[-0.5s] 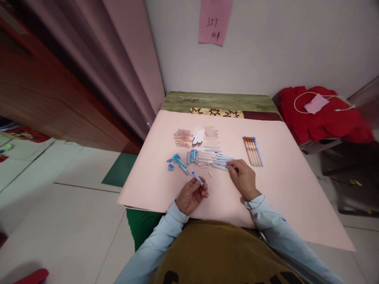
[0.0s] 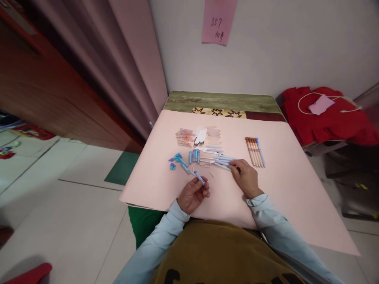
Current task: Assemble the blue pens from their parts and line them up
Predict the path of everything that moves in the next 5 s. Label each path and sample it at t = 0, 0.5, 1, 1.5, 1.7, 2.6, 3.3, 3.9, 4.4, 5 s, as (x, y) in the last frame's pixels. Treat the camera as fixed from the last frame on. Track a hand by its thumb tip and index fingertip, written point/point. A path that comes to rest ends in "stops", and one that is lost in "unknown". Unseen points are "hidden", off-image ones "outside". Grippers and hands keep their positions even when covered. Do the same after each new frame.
blue pen lower barrel: (224, 163) (208, 180) (204, 185) (204, 185) (203, 186) (204, 186) (204, 186) (203, 189) (207, 193) (206, 193)
white ink refill: hidden hidden hidden hidden hidden (215, 160) (217, 162) (217, 165) (214, 171) (214, 173)
left hand: (203, 182)/(205, 181) (201, 182)/(205, 176) (196, 180)/(199, 179) (197, 181)/(200, 180) (197, 181)/(200, 181) (197, 181)/(202, 180) (198, 181)/(202, 180) (200, 185)/(203, 185) (205, 190)/(207, 190) (204, 188)/(207, 189)
right hand: (231, 165)/(230, 164) (212, 186)/(212, 185) (229, 163)/(228, 165) (228, 162)/(228, 164) (226, 163)/(227, 164) (227, 159)/(225, 160) (228, 164)/(227, 164) (224, 154)/(223, 159) (214, 157)/(216, 164) (217, 157)/(219, 165)

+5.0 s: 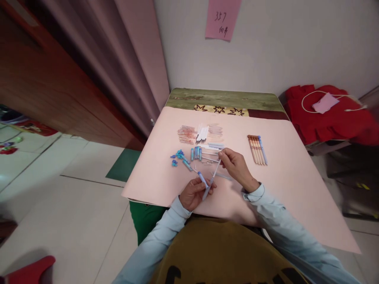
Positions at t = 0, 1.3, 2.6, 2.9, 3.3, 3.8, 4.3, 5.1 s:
blue pen upper barrel: (203, 180) (198, 173) (198, 172) (198, 172) (198, 172) (199, 172) (199, 173) (204, 176)
blue pen lower barrel: (208, 189) (205, 177) (220, 186) (219, 184) (216, 183) (216, 186) (218, 186) (217, 193)
white ink refill: (216, 170) (203, 165) (209, 179) (208, 178) hidden hidden hidden hidden
left hand: (206, 184)/(209, 185) (200, 175)/(202, 173) (201, 175)/(204, 173) (203, 176)/(205, 173) (204, 176)/(205, 175) (205, 176)/(205, 175) (206, 178)/(206, 175) (211, 182)/(210, 181)
right hand: (219, 153)/(221, 162) (209, 184)/(211, 183) (224, 192)/(221, 186) (224, 188)/(225, 186) (222, 188)/(223, 190) (217, 192)/(222, 188) (216, 192)/(220, 187) (216, 190)/(216, 202)

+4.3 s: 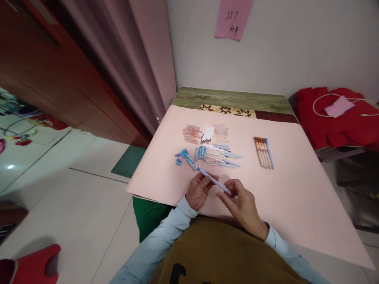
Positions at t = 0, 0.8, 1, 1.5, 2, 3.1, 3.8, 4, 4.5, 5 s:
blue pen upper barrel: (204, 173) (208, 176) (209, 176) (210, 177) (213, 171) (216, 171) (211, 172) (211, 172) (213, 174) (228, 172)
blue pen lower barrel: (222, 187) (221, 195) (219, 190) (221, 193) (222, 185) (225, 187) (221, 186) (221, 187) (222, 188) (237, 182)
small blue pen topper: hidden hidden hidden (177, 155) (177, 155) (177, 154) (206, 163) (206, 163) (210, 167) (224, 166)
left hand: (211, 178)/(210, 176) (215, 182)/(214, 182) (216, 182)/(214, 181) (217, 183)/(216, 185) (186, 166)/(183, 165) (176, 155)/(177, 154) (205, 162)/(206, 162) (206, 164)/(205, 163) (211, 166)/(208, 166) (227, 170)/(223, 167)
right hand: (220, 194)/(224, 188) (221, 191)/(220, 203) (220, 193)/(219, 200) (221, 191)/(222, 201) (224, 187)/(221, 190) (226, 185)/(221, 189) (225, 191)/(223, 196) (224, 191)/(223, 196) (223, 193)/(222, 191) (241, 186)/(238, 185)

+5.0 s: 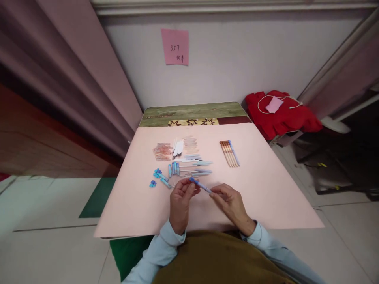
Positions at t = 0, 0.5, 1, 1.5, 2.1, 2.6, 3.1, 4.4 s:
blue pen upper barrel: (198, 184) (237, 146) (233, 147) stops
blue pen lower barrel: (208, 191) (241, 157) (237, 158) (238, 159) stops
small blue pen topper: (192, 180) (236, 140) (231, 141) stops
left hand: (194, 184)/(193, 181) (200, 198)/(200, 199) (200, 199)/(200, 199) (200, 199)/(201, 199) (199, 201)/(201, 201) (198, 201)/(199, 200) (196, 200)/(197, 199) (175, 192)/(162, 181)
right hand: (212, 194)/(210, 193) (242, 157)/(243, 159) (239, 154)/(239, 156) (241, 154)/(240, 155) (210, 165)/(208, 164) (210, 166)/(210, 165) (214, 165)/(213, 165) (211, 168)/(211, 167)

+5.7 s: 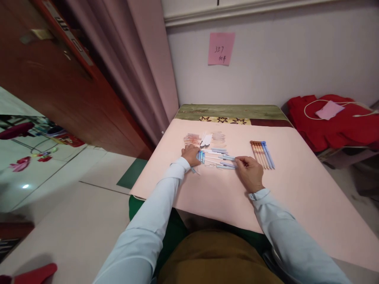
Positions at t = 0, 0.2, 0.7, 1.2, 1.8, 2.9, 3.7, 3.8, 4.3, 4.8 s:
blue pen upper barrel: hidden (198, 156) (210, 172) (209, 176) (200, 176) (200, 180) (199, 178) (199, 177) (198, 173) (199, 174)
thin translucent pen plunger: hidden hidden hidden hidden hidden hidden (202, 160) (203, 162) (210, 175) (209, 177)
left hand: (200, 164)/(201, 152) (200, 162)/(200, 151) (217, 181)/(207, 168) (213, 177)/(213, 176) (197, 172)/(201, 174) (196, 176)/(201, 178) (195, 174)/(199, 176) (196, 174)/(199, 175) stops
right hand: (238, 159)/(237, 159) (238, 159)/(237, 160) (217, 176)/(216, 173) (214, 179)/(213, 177) (219, 171)/(218, 173) (198, 159)/(199, 157) (203, 159)/(202, 159) (206, 160)/(207, 160) (216, 175)/(216, 175) (214, 179)/(215, 178)

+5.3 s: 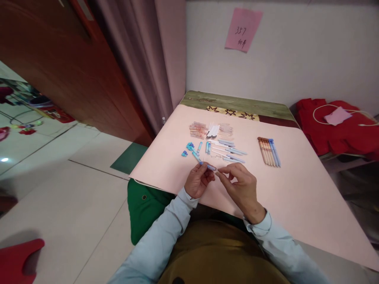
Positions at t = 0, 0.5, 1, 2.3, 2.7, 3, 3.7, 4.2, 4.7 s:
blue pen upper barrel: (209, 166) (209, 169) (210, 170) (213, 164) (216, 162) (217, 161) (217, 162) (205, 158) (202, 156)
thin translucent pen plunger: (216, 170) (214, 175) (215, 176) (228, 167) (229, 167) (229, 166) (229, 166) (230, 156) (218, 152)
left hand: (207, 164)/(210, 167) (209, 166)/(212, 171) (211, 168)/(213, 173) (221, 168)/(219, 166) (220, 163)/(219, 164) (220, 164)/(219, 164) (220, 164)/(221, 160) (203, 155)/(204, 157) (199, 154)/(202, 157)
right hand: (218, 172)/(220, 172) (213, 177)/(217, 176) (214, 180)/(217, 177) (238, 168)/(240, 170) (237, 168)/(239, 169) (236, 168)/(238, 169) (236, 168)/(238, 169) (236, 157)/(236, 157) (224, 151)/(222, 150)

